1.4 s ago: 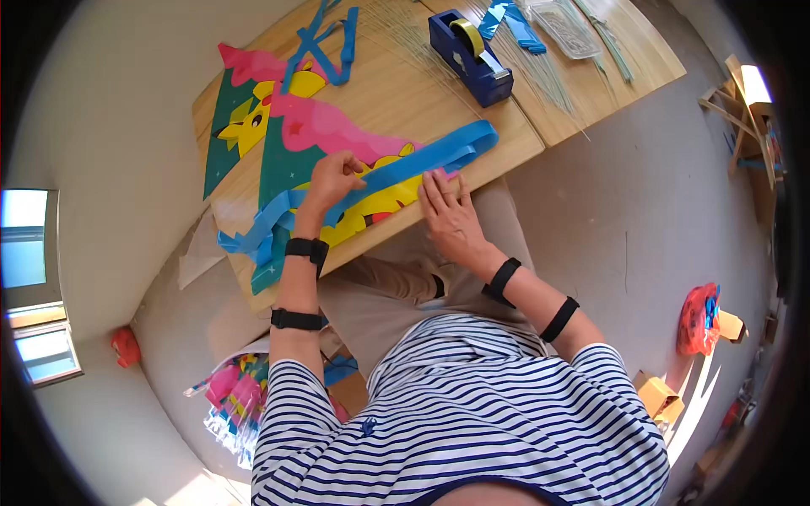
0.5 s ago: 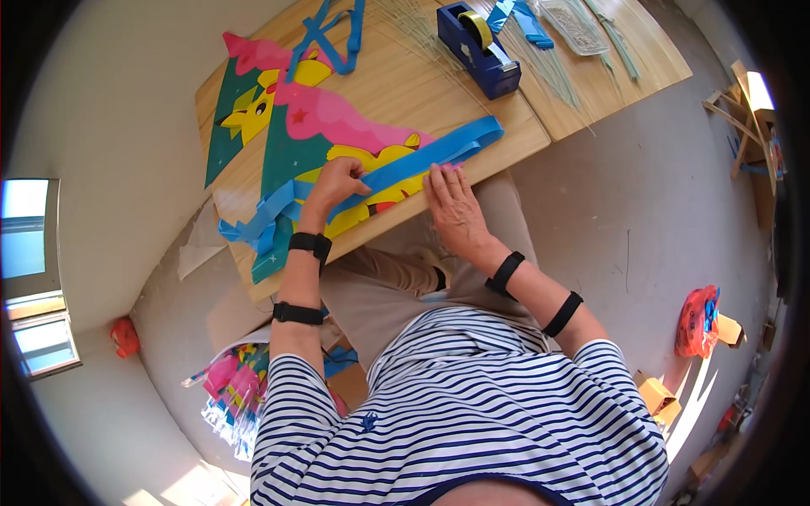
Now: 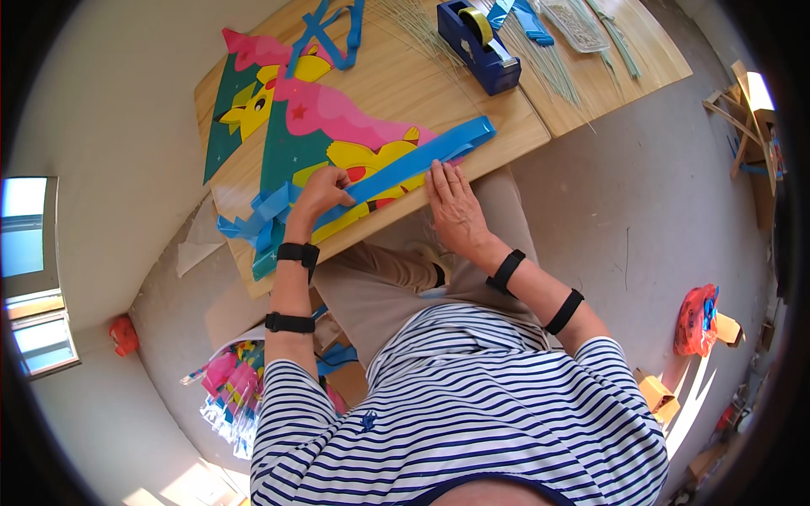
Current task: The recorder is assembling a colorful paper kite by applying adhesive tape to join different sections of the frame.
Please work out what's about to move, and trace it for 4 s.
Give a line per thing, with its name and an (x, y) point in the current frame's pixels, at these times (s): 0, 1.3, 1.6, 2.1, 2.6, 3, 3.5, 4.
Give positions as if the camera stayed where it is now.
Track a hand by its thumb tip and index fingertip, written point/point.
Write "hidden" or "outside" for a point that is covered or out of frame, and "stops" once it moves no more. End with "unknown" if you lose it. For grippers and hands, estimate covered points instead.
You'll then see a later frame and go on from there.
long blue plastic ribbon: (373, 185) (356, 203) stops
left hand: (350, 203)/(344, 192) (316, 232)/(310, 221) (312, 237)/(307, 225) (317, 230)/(310, 221) (320, 232)/(311, 224) (330, 231)/(320, 222) (348, 215)/(338, 211) (345, 216)/(338, 208)
right hand: (438, 211)/(431, 171) (439, 209)/(431, 186) (436, 206)/(429, 185) (434, 206)/(429, 183) (436, 209)/(432, 188) stops

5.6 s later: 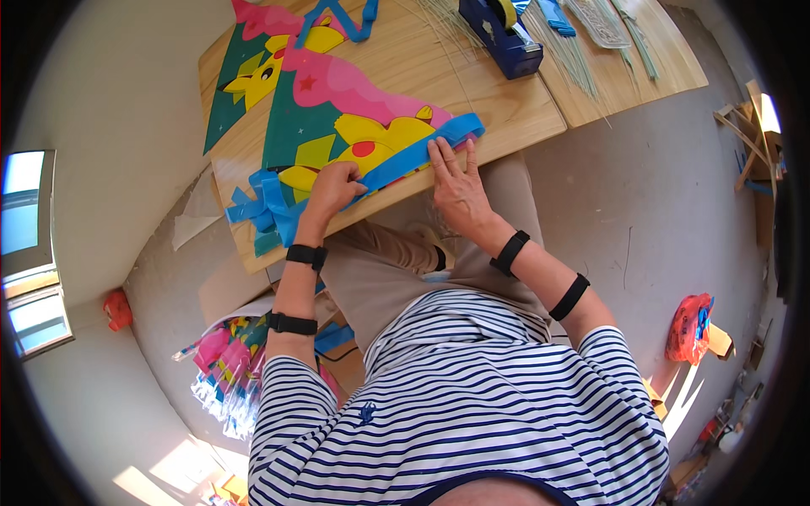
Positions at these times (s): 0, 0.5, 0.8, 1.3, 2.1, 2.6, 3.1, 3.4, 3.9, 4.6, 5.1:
long blue plastic ribbon: (376, 178) (378, 178) (383, 174) (381, 176) (380, 177) (379, 178) (377, 176) (379, 175) (357, 183) (360, 184) (352, 186)
left hand: (364, 190)/(353, 182) (365, 190)/(355, 183) (366, 190)/(356, 183) (365, 191)/(355, 183) (365, 192)/(354, 185) (366, 191)/(355, 183) (362, 190)/(353, 185) (364, 189)/(355, 185) (340, 196)/(331, 193) (339, 199)/(328, 188) (395, 212)/(381, 178)
right hand: (445, 191)/(443, 170) (449, 173)/(448, 145) (476, 110)/(481, 100) (483, 118)/(476, 109) (460, 104)/(461, 82) unknown

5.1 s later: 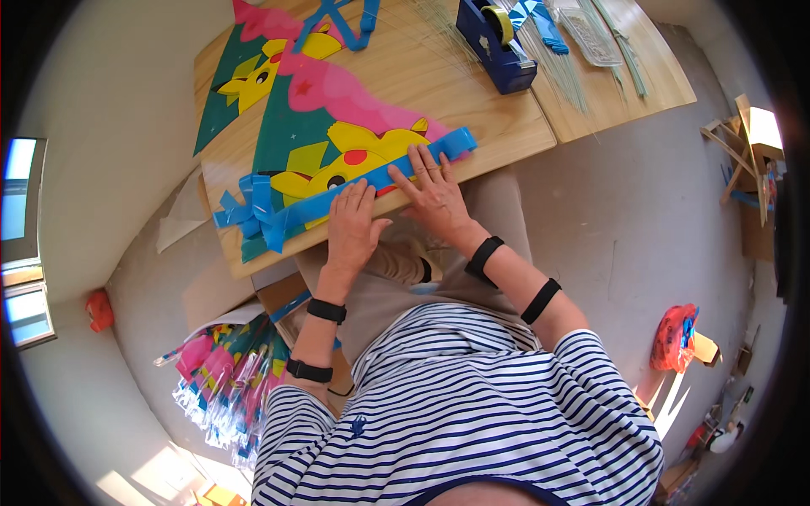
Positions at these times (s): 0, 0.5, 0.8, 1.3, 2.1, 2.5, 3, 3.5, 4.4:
long blue plastic ribbon: (342, 195) (345, 193) (346, 192) (335, 198) (327, 204) (300, 209) (319, 205) stops
left hand: (384, 223)/(372, 188) (386, 222)/(373, 188) (384, 222)/(372, 188) (386, 219)/(375, 187) (268, 238)/(268, 227) (215, 255)/(212, 251) (274, 228)/(265, 208) (273, 230)/(264, 226) (234, 253)/(227, 253)
right hand: (407, 210)/(390, 168) (422, 199)/(438, 142) (434, 190)/(459, 135) (426, 193)/(437, 138) (407, 219)/(392, 167) (412, 218)/(394, 166) unknown

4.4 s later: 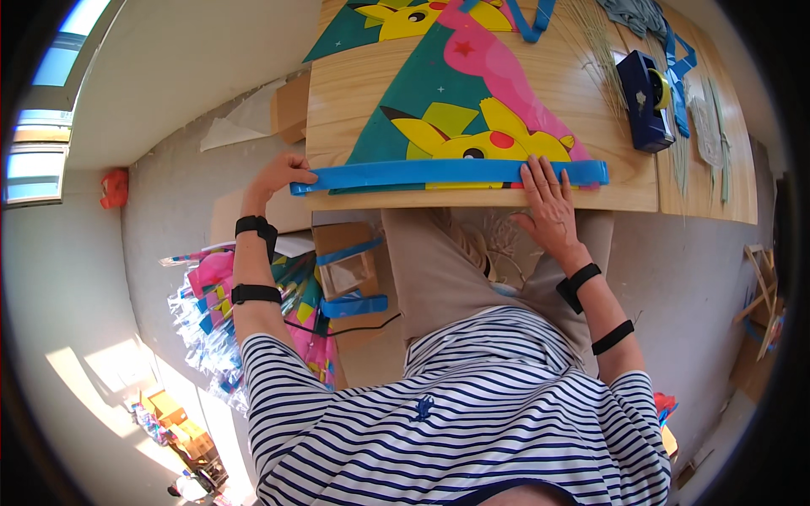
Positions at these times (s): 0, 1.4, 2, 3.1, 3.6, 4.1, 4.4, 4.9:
long blue plastic ribbon: (437, 171) (492, 166) (515, 168) (512, 170) (520, 169) (532, 172) (536, 175) (557, 178)
left hand: (314, 179)/(305, 177) (570, 174)/(559, 163) (434, 166)/(431, 162) (444, 176)/(452, 169) stops
right hand: (518, 217)/(526, 165) (512, 208)/(516, 178) (511, 216)/(517, 191) (524, 209)/(528, 167) (507, 207)/(504, 206) (590, 214)/(569, 211) (613, 206)/(587, 191) (680, 171)/(672, 170)

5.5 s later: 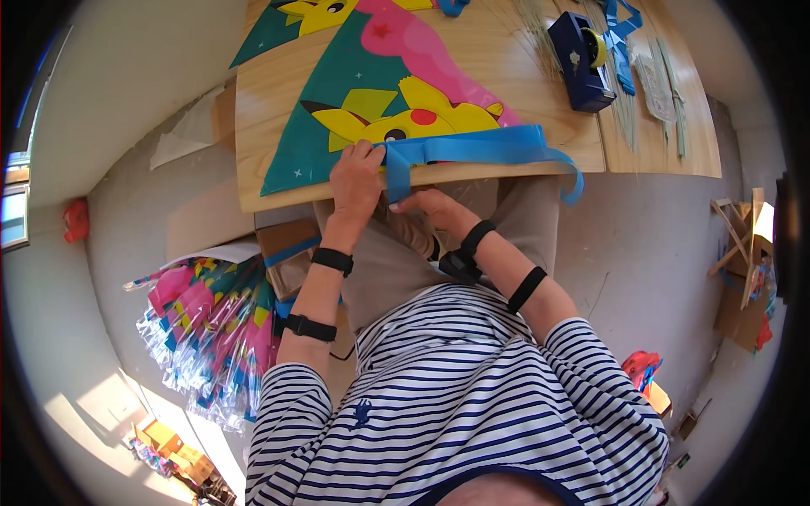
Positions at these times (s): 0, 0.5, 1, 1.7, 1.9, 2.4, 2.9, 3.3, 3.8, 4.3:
long blue plastic ribbon: (468, 148) (475, 153) (480, 151) (472, 149) (473, 148) (492, 144) (490, 141) (503, 148) (493, 157) (474, 150)
right hand: (391, 204)/(388, 191) (563, 194)/(551, 196) (587, 182)/(586, 209) (537, 177)/(545, 155) (547, 172)/(549, 164) (593, 144)/(593, 145) (597, 125)/(595, 122) (621, 157)/(614, 166) (604, 192)/(605, 207) (545, 174)/(548, 155)

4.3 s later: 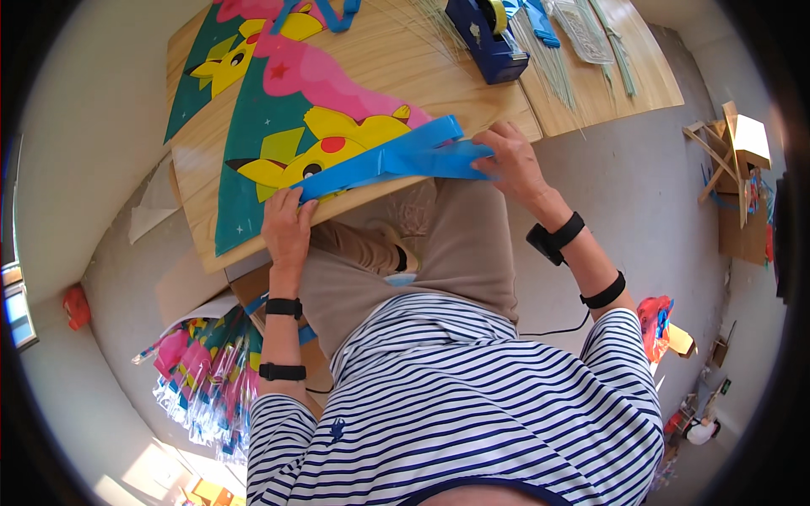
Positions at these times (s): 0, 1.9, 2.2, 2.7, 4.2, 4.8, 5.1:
long blue plastic ribbon: (399, 158) (391, 153) (392, 150) (400, 146) (406, 146) stops
right hand: (479, 161)/(477, 140) (483, 115)/(476, 110) (479, 119)/(472, 112) (384, 191)/(382, 152) (464, 141)/(467, 103) (523, 116)/(528, 110) (489, 139)/(501, 123)

